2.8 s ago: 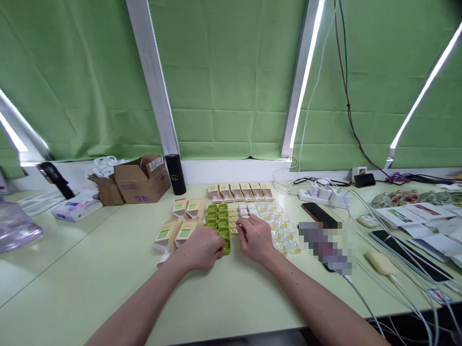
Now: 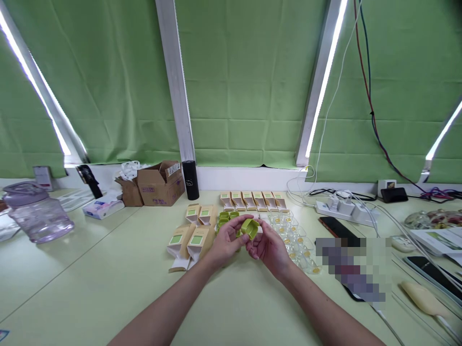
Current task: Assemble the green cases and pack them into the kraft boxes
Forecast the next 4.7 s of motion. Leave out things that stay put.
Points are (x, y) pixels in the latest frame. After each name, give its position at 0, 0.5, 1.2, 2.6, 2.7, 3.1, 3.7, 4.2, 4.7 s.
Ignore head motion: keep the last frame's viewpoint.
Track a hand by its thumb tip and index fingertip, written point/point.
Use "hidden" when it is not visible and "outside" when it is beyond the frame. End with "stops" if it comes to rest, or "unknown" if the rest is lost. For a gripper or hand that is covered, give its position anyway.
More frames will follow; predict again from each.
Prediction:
green plastic case: (249, 229) (235, 215) (236, 217) (239, 221) (239, 221) (241, 222) (244, 224) (245, 228) (246, 229)
small yellow loop: hidden hidden hidden (257, 219) (258, 220) (255, 224) (253, 226) (249, 227) (249, 227)
left hand: (253, 236)/(253, 217) (238, 220)/(233, 206) (241, 223)/(235, 208) (245, 226)/(238, 212) (246, 227)/(239, 212) (247, 230)/(240, 214) (249, 233)/(244, 217) (252, 237)/(248, 219) (252, 240)/(250, 221)
right hand: (262, 220)/(252, 225) (253, 242)/(251, 246) (251, 242)/(249, 245) (258, 222)/(258, 220) (259, 221)/(258, 220) (256, 224)/(258, 222) (255, 227)/(253, 224) (256, 229)/(249, 226) (256, 230)/(249, 230)

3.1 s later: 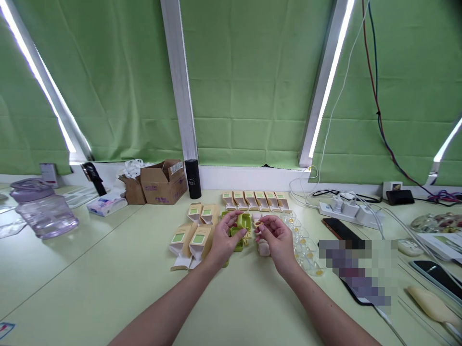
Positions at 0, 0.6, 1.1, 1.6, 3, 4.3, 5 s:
green plastic case: (244, 222) (246, 224) (248, 228) stops
small yellow loop: (258, 224) (256, 226) (251, 227) (251, 227) (245, 227) stops
left hand: (250, 230)/(243, 213) (252, 233)/(247, 216) (254, 237)/(250, 219) (255, 240)/(253, 221) (247, 230)/(251, 224) (245, 227)/(248, 216) (247, 225)/(245, 227)
right hand: (259, 224)/(261, 222) (257, 227)/(256, 224) (259, 229)/(251, 226) (258, 230)/(251, 230) (256, 234)/(249, 219) (254, 232)/(251, 216) (253, 236)/(250, 220)

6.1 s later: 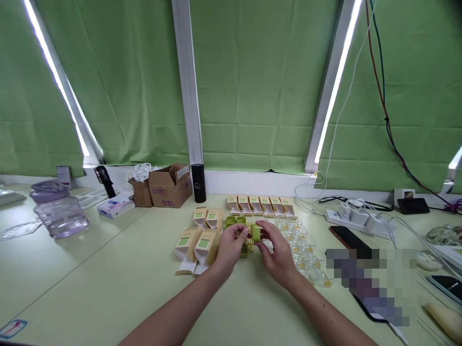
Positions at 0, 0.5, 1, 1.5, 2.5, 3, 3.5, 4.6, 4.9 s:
green plastic case: (256, 233) (257, 232) (259, 231) (256, 231) (256, 232) (256, 232) (255, 232) (252, 227) (248, 225)
left hand: (253, 227)/(249, 233) (255, 229)/(251, 232) (246, 229)/(246, 228) (251, 233)/(250, 221) (255, 239)/(255, 223) (255, 240)/(255, 224) (256, 240)/(254, 223) (250, 234)/(249, 220) unknown
right hand: (260, 241)/(256, 223) (261, 240)/(257, 223) (263, 239)/(260, 222) (262, 241)/(257, 230) (264, 239)/(255, 232) (264, 240)/(254, 233) (263, 241)/(254, 234) (276, 226)/(272, 228) (270, 241)/(269, 239)

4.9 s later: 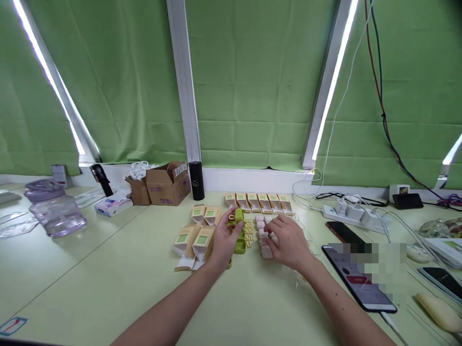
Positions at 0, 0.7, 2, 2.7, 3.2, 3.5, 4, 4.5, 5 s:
green plastic case: (245, 221) (237, 217) (245, 220) (250, 226) (252, 227) (252, 228) (252, 226) stops
pale pink rounded insert: (266, 252) (263, 251) (265, 227) (260, 227) (260, 228) (261, 229) (260, 226) (257, 228) (256, 231)
right hand: (267, 237)/(266, 235) (267, 254)/(265, 248) (261, 229)/(261, 220) (259, 228)/(257, 224) (259, 226)/(256, 227) (258, 226)/(255, 227) (263, 225)/(256, 233) (256, 237)/(255, 220) (259, 237)/(252, 222)

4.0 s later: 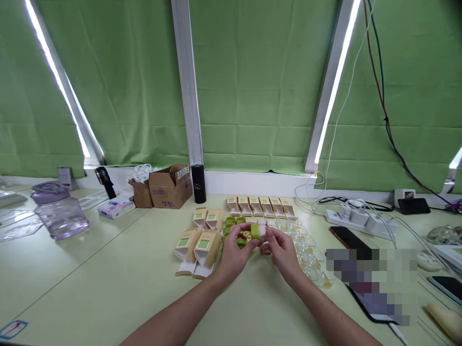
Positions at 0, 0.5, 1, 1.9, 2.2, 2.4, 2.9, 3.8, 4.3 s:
pale pink rounded insert: (263, 231) (259, 233) (259, 236) (256, 237) (256, 237) (256, 236) (255, 237) (256, 236) (265, 225)
left hand: (258, 238)/(252, 225) (254, 231)/(258, 232) (257, 236)/(257, 219) (259, 237)/(257, 224) (260, 239)/(256, 224) (259, 237)/(256, 224) (261, 238)/(258, 224) (259, 236)/(258, 223) (248, 227)/(239, 220)
right hand: (266, 230)/(258, 238) (259, 241)/(258, 224) (262, 242)/(255, 226) (261, 243)/(254, 227) (261, 243)/(254, 228) (261, 243)/(254, 228) (260, 244)/(253, 227) (261, 243)/(257, 223) (264, 235)/(268, 220)

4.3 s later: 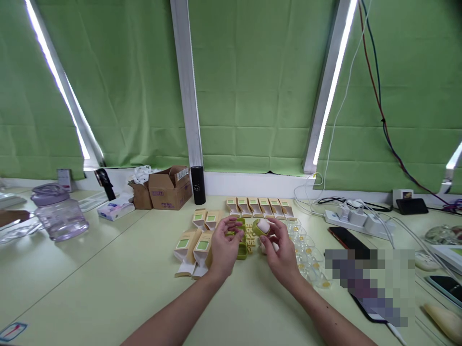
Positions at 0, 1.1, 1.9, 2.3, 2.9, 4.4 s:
green plastic case: (258, 228) (259, 235) (243, 229) (236, 221) stops
pale pink rounded insert: (263, 226) hidden (249, 225) (241, 218) stops
clear plastic shell with yellow sticker: hidden hidden hidden (307, 273) (284, 241) (255, 232)
left hand: (247, 228)/(238, 221) (256, 247)/(260, 222) (247, 229)/(245, 223) (239, 219)/(240, 218) (235, 217)/(240, 219) (239, 219)/(241, 219)
right hand: (263, 235)/(266, 221) (266, 226)/(263, 237) (277, 220)/(273, 220) (307, 263)/(301, 262) (289, 247)/(290, 251) (256, 231)/(258, 223)

